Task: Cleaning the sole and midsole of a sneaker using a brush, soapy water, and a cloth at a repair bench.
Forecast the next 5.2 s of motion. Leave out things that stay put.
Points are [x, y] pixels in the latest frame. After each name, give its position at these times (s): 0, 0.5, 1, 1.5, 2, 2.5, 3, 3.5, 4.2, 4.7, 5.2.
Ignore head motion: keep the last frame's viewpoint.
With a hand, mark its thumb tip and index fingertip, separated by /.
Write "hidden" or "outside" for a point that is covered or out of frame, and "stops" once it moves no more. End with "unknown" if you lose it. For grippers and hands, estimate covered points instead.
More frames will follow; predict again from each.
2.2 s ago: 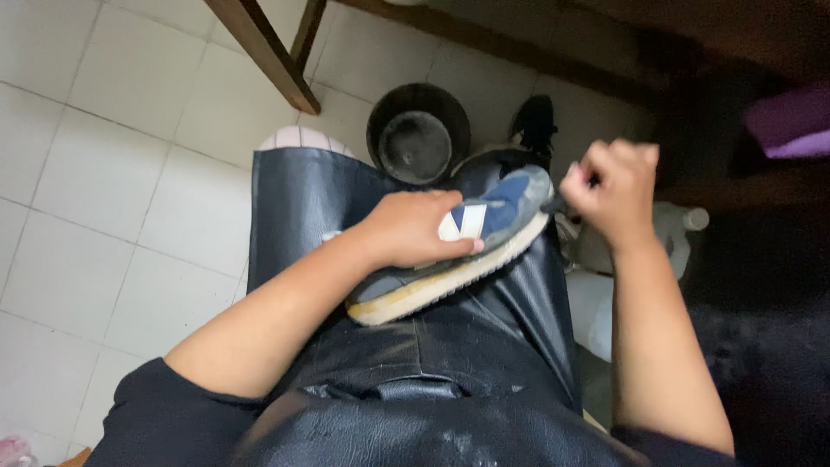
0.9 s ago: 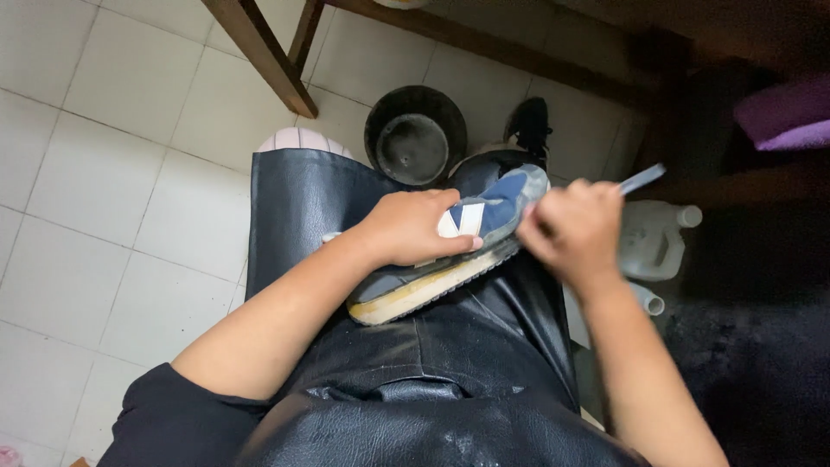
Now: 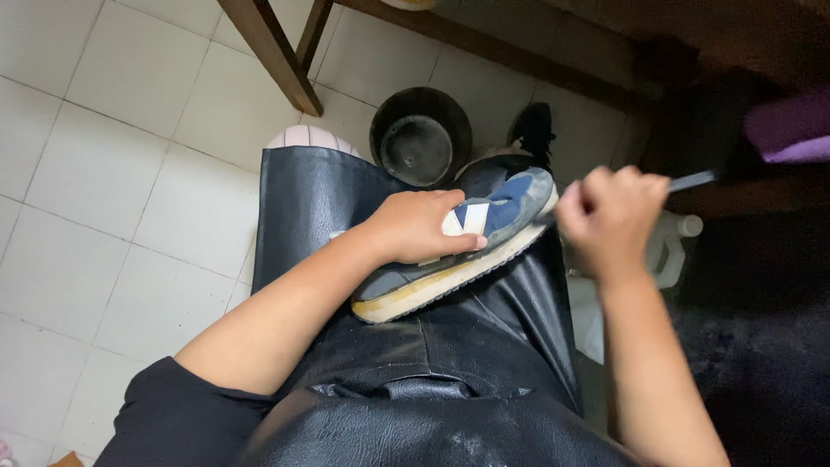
slim black scrubbing brush: [622, 200] [601, 207] [633, 192] [573, 225] [627, 186] [581, 208] [598, 189] [595, 176] [597, 169] [595, 186] [636, 186]
right hand: [579, 189]/[592, 208] [551, 210]/[569, 225] [580, 186]/[589, 200] [522, 226]/[539, 245] [590, 175]/[603, 187] [526, 214]/[547, 229] [563, 178]/[580, 192] [571, 163]/[589, 177] [577, 154]/[593, 165] [548, 193]/[566, 201] [588, 178]/[599, 191]

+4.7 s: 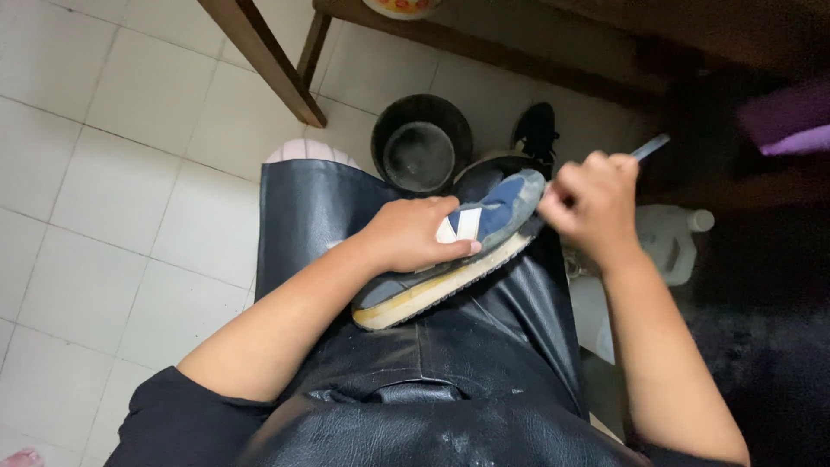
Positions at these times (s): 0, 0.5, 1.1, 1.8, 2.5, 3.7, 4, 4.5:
blue and grey sneaker: [455, 254] [457, 256] [456, 255] [455, 256] [455, 258] outside outside outside
slim black scrubbing brush: [594, 185] [635, 183] [602, 207] [571, 236] [550, 259] outside outside outside
left hand: [477, 251]/[451, 226] [479, 251]/[447, 228] [478, 248]/[451, 227] [477, 248]/[452, 227] [481, 253]/[450, 226] outside outside outside
right hand: [547, 194]/[565, 201] [586, 177]/[597, 190] [549, 208]/[560, 219] [517, 239]/[529, 249] [495, 258]/[509, 267] outside outside outside

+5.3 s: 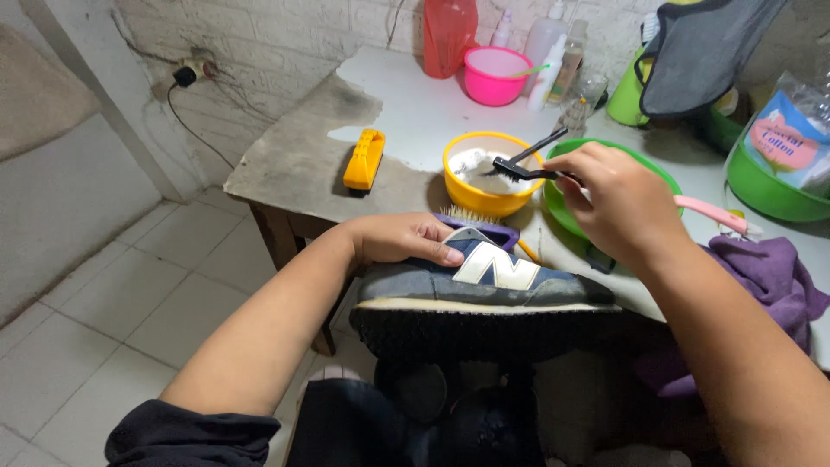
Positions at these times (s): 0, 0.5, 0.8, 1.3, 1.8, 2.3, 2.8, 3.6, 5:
blue and grey sneaker: [484, 294] [471, 417] [476, 446] [490, 452] [497, 453] [497, 456] [497, 451] stops
slim black scrubbing brush: [571, 179] [575, 409] [599, 450] [590, 458] outside outside outside outside outside
left hand: [464, 264]/[459, 272] [448, 406]/[439, 410] [450, 450]/[446, 444] [468, 459]/[461, 466] [470, 460]/outside [471, 460]/[470, 460] [474, 458]/[457, 466] [470, 452]/[459, 461] [474, 451]/[455, 451]
right hand: [563, 181]/[552, 164] [564, 418]/[541, 400] [560, 446]/[568, 452] [548, 462]/[556, 458] outside outside outside outside outside

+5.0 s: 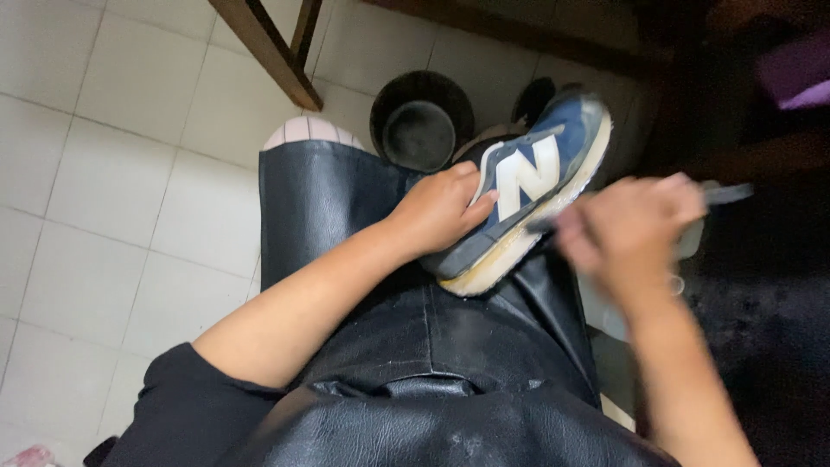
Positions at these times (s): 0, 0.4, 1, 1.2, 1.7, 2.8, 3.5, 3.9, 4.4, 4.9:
slim black scrubbing brush: [638, 209] [567, 255] [577, 243] [661, 202] [540, 255] [624, 193] [632, 188] [604, 202] [538, 238] [631, 189]
right hand: [569, 212]/[591, 226] [522, 263]/[529, 254] [515, 255]/[527, 266] [596, 202]/[606, 199] [486, 269]/[499, 271] [562, 201]/[577, 203] [569, 200]/[576, 196] [532, 223]/[550, 219] [486, 260]/[500, 260] [568, 198]/[579, 194]

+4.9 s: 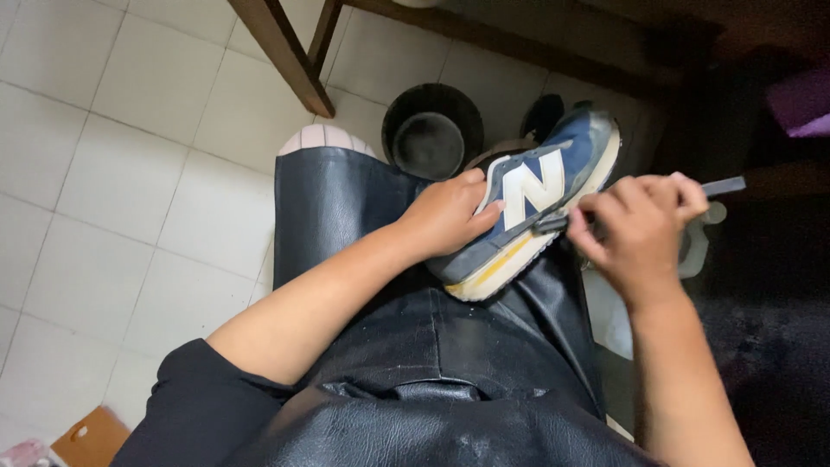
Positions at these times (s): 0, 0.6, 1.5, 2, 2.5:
blue and grey sneaker: [528, 202] [525, 203] [522, 207] [512, 215] [512, 217]
slim black scrubbing brush: [638, 205] [642, 208] [601, 223] [659, 202] [696, 173]
left hand: [501, 203]/[476, 214] [498, 206]/[469, 210] [492, 208]/[461, 214] [477, 210]/[449, 211] [476, 216]/[451, 220]
right hand: [576, 212]/[586, 208] [580, 208]/[595, 220] [540, 240]/[537, 235] [595, 200]/[605, 206] [633, 178]/[640, 180]

